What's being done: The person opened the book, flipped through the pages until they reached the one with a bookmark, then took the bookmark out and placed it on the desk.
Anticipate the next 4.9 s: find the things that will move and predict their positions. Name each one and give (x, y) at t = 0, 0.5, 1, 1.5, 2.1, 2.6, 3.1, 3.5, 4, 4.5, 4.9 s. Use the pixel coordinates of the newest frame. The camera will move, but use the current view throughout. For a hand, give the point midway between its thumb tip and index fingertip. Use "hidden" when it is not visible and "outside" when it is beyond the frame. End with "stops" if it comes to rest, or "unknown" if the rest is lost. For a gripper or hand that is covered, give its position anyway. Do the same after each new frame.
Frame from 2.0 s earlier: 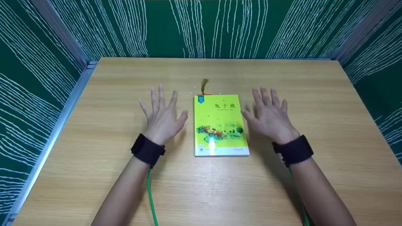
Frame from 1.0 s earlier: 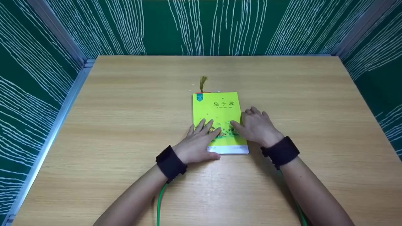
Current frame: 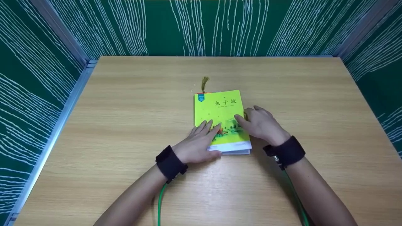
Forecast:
book with yellow-green cover: (222, 121) (218, 119) (218, 116) (207, 119) (198, 120) (197, 120) (196, 120) (197, 120) (197, 119) (198, 119) (201, 117)
left hand: (229, 138) (234, 125) (221, 117) (198, 119) (195, 120) (203, 122) unknown
right hand: (249, 112) (236, 103) (212, 122) (206, 138) (234, 128) unknown

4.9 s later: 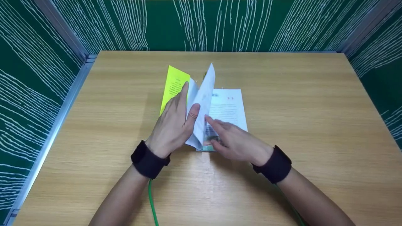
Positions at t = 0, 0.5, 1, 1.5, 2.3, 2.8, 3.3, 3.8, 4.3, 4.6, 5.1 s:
left hand: (201, 93) (196, 112) (200, 119) (203, 121) (201, 123) (201, 122) (200, 122) (201, 118) (207, 101) (206, 113) (208, 123)
right hand: (216, 128) (207, 144) (210, 144) (235, 130) unknown

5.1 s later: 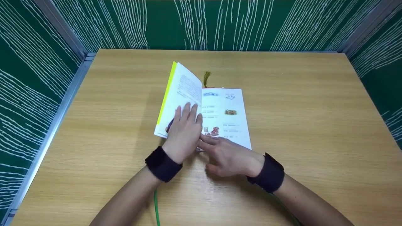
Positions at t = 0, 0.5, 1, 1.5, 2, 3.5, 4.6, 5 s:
right hand: (208, 152) (217, 144) (232, 136) (238, 133) (239, 132) (213, 135) (203, 149) (205, 149)

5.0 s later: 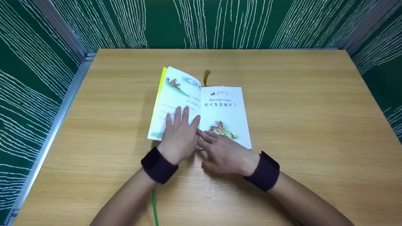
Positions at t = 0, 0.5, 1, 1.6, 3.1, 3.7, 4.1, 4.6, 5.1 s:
left hand: (207, 124) (205, 125) (204, 125) (202, 125) (202, 118) (195, 100) (208, 119) (203, 123) (202, 123)
right hand: (206, 148) (214, 142) (234, 135) (237, 134) (221, 133) (205, 145) (202, 154) stops

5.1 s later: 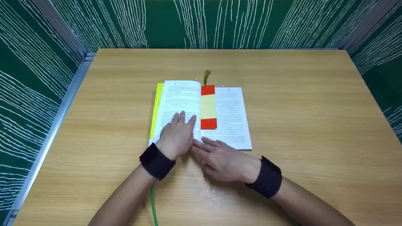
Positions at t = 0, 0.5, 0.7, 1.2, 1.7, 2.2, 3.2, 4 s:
red and cream bookmark with tassel: (209, 107) (209, 107) (209, 107) (209, 107) (209, 107) (208, 107) (242, 93) (260, 112)
right hand: (204, 155) (208, 148) (218, 133) (238, 101) (230, 98) (224, 106) (258, 88) (275, 106)

